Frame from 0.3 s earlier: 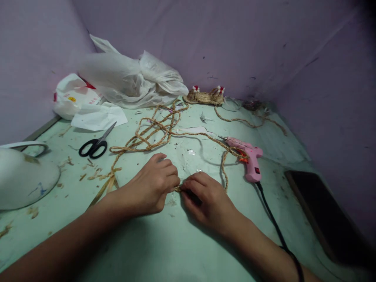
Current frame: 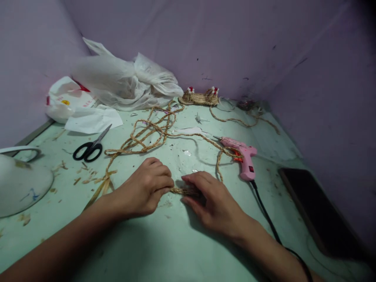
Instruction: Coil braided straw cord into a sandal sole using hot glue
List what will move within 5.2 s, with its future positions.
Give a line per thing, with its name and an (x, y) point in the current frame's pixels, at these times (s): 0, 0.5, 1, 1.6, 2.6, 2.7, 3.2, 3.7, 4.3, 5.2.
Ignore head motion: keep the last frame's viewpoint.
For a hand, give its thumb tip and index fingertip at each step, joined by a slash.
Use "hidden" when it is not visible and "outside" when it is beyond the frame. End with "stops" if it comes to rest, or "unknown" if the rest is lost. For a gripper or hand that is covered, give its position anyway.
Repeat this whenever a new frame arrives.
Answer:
braided straw cord: (179, 191) (191, 193) (191, 194) (192, 194) (193, 194) (192, 194) (187, 191) (184, 190) (185, 192) (177, 192)
left hand: (170, 185)/(174, 190) (183, 191)/(186, 194) (177, 192)/(186, 193) (176, 193)/(185, 194) (176, 193)/(185, 194) (175, 193)/(184, 194) (181, 191)/(184, 193) (176, 190)/(179, 193) (168, 194)/(180, 200) (169, 187)/(171, 194)
right hand: (188, 197)/(182, 184) (198, 198)/(198, 195) (201, 194)/(199, 198) (280, 169)/(278, 199) (243, 173)/(239, 187) (238, 174)/(245, 196) (194, 193)/(190, 192) (194, 192)/(189, 192) (195, 192)/(188, 193) (186, 193)/(181, 197)

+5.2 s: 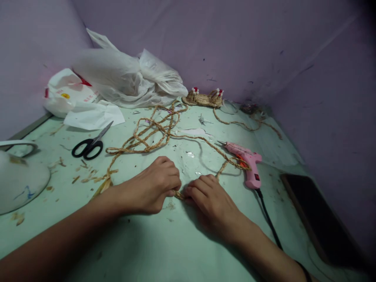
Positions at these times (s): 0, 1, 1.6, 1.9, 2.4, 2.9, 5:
braided straw cord: (180, 195) (185, 195) (184, 195) (182, 193) (185, 194) (183, 194) (183, 185)
left hand: (172, 190)/(174, 196) (171, 191)/(179, 195) (176, 192)/(179, 196) (172, 191)/(176, 190) (168, 190)/(169, 196) (170, 191)/(170, 197) (161, 187)/(166, 192)
right hand: (190, 196)/(184, 200) (196, 198)/(192, 193) (194, 197)/(190, 197) (195, 197)/(189, 196) (215, 191)/(209, 190) (200, 199)/(189, 200) unknown

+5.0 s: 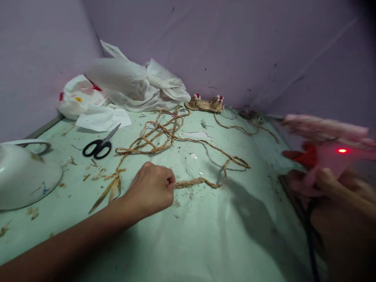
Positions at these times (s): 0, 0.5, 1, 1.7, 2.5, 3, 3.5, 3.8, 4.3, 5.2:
pink hot glue gun: hidden (228, 202) (222, 202) (231, 203) (242, 204) (262, 200) (249, 167) (243, 152) stops
left hand: (167, 185)/(172, 190) (167, 189)/(170, 197) (164, 190)/(169, 198) (165, 189)/(170, 197) (165, 190)/(170, 197) (164, 189)/(169, 197) (170, 186)/(171, 195) (174, 187)/(175, 187) (178, 184)/(178, 185) (178, 185)/(180, 189)

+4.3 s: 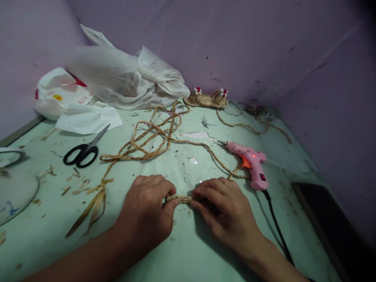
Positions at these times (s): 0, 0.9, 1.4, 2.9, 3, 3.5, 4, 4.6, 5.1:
braided straw cord: (184, 200) (183, 200) (183, 200) (178, 200) (178, 200) (174, 199) (175, 198) (184, 202) (193, 200)
left hand: (174, 197)/(173, 199) (173, 199)/(176, 203) (173, 202)/(176, 204) (166, 203)/(170, 207) (167, 204)/(170, 208) (168, 204)/(170, 206) (168, 207)/(169, 209) (171, 210)/(169, 207) (186, 208)/(188, 207)
right hand: (194, 201)/(192, 195) (194, 205)/(190, 201) (192, 204)/(189, 202) (190, 205)/(184, 203) (190, 205)/(185, 203) (180, 208)/(176, 204) (178, 207)/(176, 207) (209, 202)/(201, 196) (205, 200)/(199, 200)

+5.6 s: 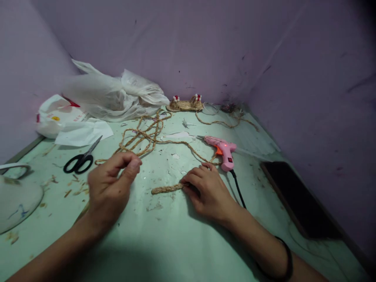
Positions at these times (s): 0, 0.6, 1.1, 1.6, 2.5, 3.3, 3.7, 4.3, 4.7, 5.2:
braided straw cord: (167, 189) (191, 150) (186, 155) (185, 155) (183, 158) (176, 167) (183, 177) (183, 181) (183, 180) (173, 165)
left hand: (137, 161)/(138, 167) (171, 192)/(172, 198) (172, 194)/(175, 199) (176, 193)/(172, 199) (165, 177)/(165, 186) (176, 185)/(173, 194) (177, 176)/(180, 178) (181, 179)/(183, 183) (179, 180)/(181, 181) (163, 162)/(165, 164)
right hand: (186, 186)/(181, 187) (204, 164)/(199, 164) (200, 167)/(196, 168) (199, 167)/(195, 167) (197, 169)/(193, 171) (193, 175)/(189, 176) (189, 179)/(186, 176) (186, 182)/(185, 175) (189, 179)/(185, 181) (209, 211)/(202, 184)

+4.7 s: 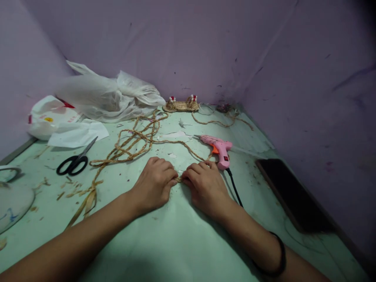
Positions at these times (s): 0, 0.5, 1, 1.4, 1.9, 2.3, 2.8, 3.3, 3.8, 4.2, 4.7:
braided straw cord: (179, 179) (169, 164) (173, 155) (178, 160) (172, 171) (172, 174) (169, 177) stops
left hand: (175, 179)/(177, 181) (159, 162)/(162, 164) (169, 152)/(169, 154) (171, 156)/(173, 158) (167, 172)/(170, 172) (169, 172)/(172, 178) (156, 171)/(170, 163) (158, 178)/(162, 173) (168, 178)/(170, 180) (163, 176)/(167, 179) (165, 177)/(168, 178)
right hand: (186, 179)/(181, 181) (206, 210)/(199, 182) (110, 277)/(109, 270) (190, 154)/(186, 153) (178, 173)/(175, 172) (179, 174)/(176, 176) (187, 180)/(187, 175) (176, 180)/(175, 177) (174, 179)/(175, 181) (175, 179)/(171, 180) (174, 179)/(172, 180)

